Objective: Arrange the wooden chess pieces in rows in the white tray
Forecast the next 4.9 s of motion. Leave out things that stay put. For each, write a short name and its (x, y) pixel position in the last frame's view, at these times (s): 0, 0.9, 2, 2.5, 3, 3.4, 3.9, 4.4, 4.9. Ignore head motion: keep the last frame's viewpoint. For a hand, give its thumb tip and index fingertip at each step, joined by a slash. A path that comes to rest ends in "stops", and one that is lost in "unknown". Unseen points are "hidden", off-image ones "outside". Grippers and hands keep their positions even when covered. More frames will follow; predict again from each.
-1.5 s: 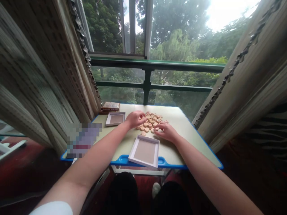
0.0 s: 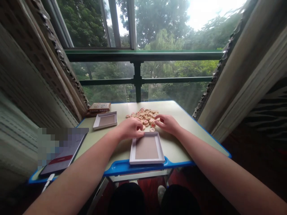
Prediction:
left hand: (143, 131)/(141, 131) (144, 130)/(142, 133) (142, 124)/(142, 125) (146, 128)/(146, 127) (143, 124)/(146, 122) (143, 125)/(143, 125) (138, 125)/(144, 124) stops
right hand: (155, 120)/(153, 118) (154, 119)/(156, 123) (166, 115)/(164, 113) (163, 115)/(163, 114) (153, 122)/(148, 119) (154, 122)/(151, 124) (153, 122)/(148, 123) (156, 120)/(153, 121) (159, 118)/(155, 116)

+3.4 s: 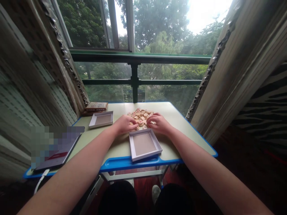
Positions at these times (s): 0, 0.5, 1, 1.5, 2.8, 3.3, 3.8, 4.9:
left hand: (138, 125)/(139, 126) (134, 125)/(139, 124) (134, 126)/(140, 124) (134, 125)/(139, 124) (134, 123)/(136, 126) (132, 120)/(135, 123) (134, 121)/(136, 124) (134, 121)/(136, 125)
right hand: (149, 123)/(146, 125) (148, 123)/(143, 124) (151, 121)/(149, 122) (154, 119)/(150, 117) (147, 121)/(146, 121) (151, 123)/(148, 122) (149, 120)/(147, 122) (153, 119)/(152, 119)

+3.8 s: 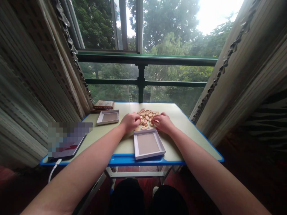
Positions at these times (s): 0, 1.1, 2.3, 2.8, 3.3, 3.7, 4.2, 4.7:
left hand: (138, 121)/(140, 124) (139, 121)/(140, 125) (139, 122)/(140, 125) (138, 121)/(139, 125) (137, 124)/(136, 124) (138, 127)/(134, 129) (139, 128)/(134, 129) (137, 128)/(139, 128)
right hand: (154, 121)/(151, 122) (158, 120)/(156, 120) (157, 122)/(156, 121) (154, 124)/(151, 123) (150, 122)/(148, 124) (152, 122)/(151, 123) stops

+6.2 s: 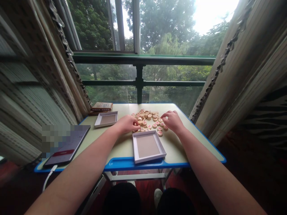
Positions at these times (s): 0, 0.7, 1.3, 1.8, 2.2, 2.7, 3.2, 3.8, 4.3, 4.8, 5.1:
pile of round wooden chess pieces: (148, 121) (148, 120) (147, 120) (146, 119) (146, 118) (144, 120) (141, 119) (146, 119) (145, 119) (144, 120) (143, 121)
left hand: (140, 127)/(138, 128) (141, 122)/(136, 127) (142, 122)/(139, 123) (143, 122)/(140, 123) (139, 116)/(138, 117) (137, 116)/(138, 117) (128, 111)/(127, 117) (139, 118)/(143, 115) (143, 122)/(140, 122) (141, 120)/(141, 121) (143, 112)/(143, 115)
right hand: (165, 117)/(160, 119) (162, 118)/(158, 120) (154, 121)/(151, 121) (146, 128)/(142, 124) (145, 130)/(141, 127) (143, 124)/(144, 127) (142, 124)/(141, 127) (143, 124)/(143, 127) (145, 122)/(143, 124) (148, 121)/(149, 125) (143, 119)/(143, 116)

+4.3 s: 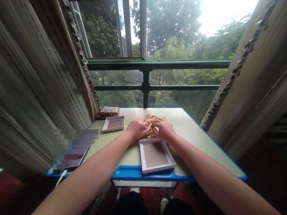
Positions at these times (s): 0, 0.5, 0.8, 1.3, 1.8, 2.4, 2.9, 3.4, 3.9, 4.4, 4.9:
left hand: (149, 128)/(147, 128) (147, 126)/(147, 126) (150, 119)/(150, 121) (149, 120)/(148, 125) (142, 127)/(138, 126) (140, 134)/(140, 130) (144, 131)/(144, 127) (152, 128)/(153, 122) (140, 131)/(139, 127) (138, 136)/(140, 131) (142, 130)/(141, 128)
right hand: (152, 128)/(150, 130) (155, 127)/(156, 131) (150, 125)/(149, 122) (151, 126)/(151, 124) (153, 132)/(153, 129) (153, 131)/(153, 129) (153, 127)/(152, 127) (150, 126)/(148, 126) (157, 123)/(155, 122) (158, 126)/(155, 127) (156, 127)/(156, 127)

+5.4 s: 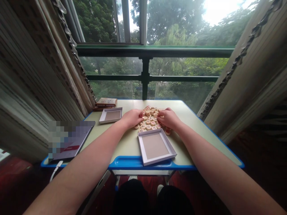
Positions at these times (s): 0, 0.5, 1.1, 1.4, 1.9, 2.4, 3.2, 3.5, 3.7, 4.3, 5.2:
left hand: (144, 120)/(142, 118) (139, 119)/(142, 120) (146, 117)/(147, 119) (145, 118)/(145, 119) (145, 120)/(145, 121) (145, 117)/(146, 115) (141, 119)/(147, 119) (142, 118)/(147, 119) (138, 114)/(144, 115) (134, 113)/(138, 114) (134, 114)/(135, 114)
right hand: (157, 117)/(157, 119) (157, 117)/(156, 119) (156, 117)/(154, 117) (157, 118)/(157, 118) (159, 119)/(156, 118) (159, 117)/(157, 118) (157, 116)/(156, 117) (158, 115)/(157, 118) (155, 115)/(156, 118) (159, 113)/(156, 113) (150, 118)/(151, 116)

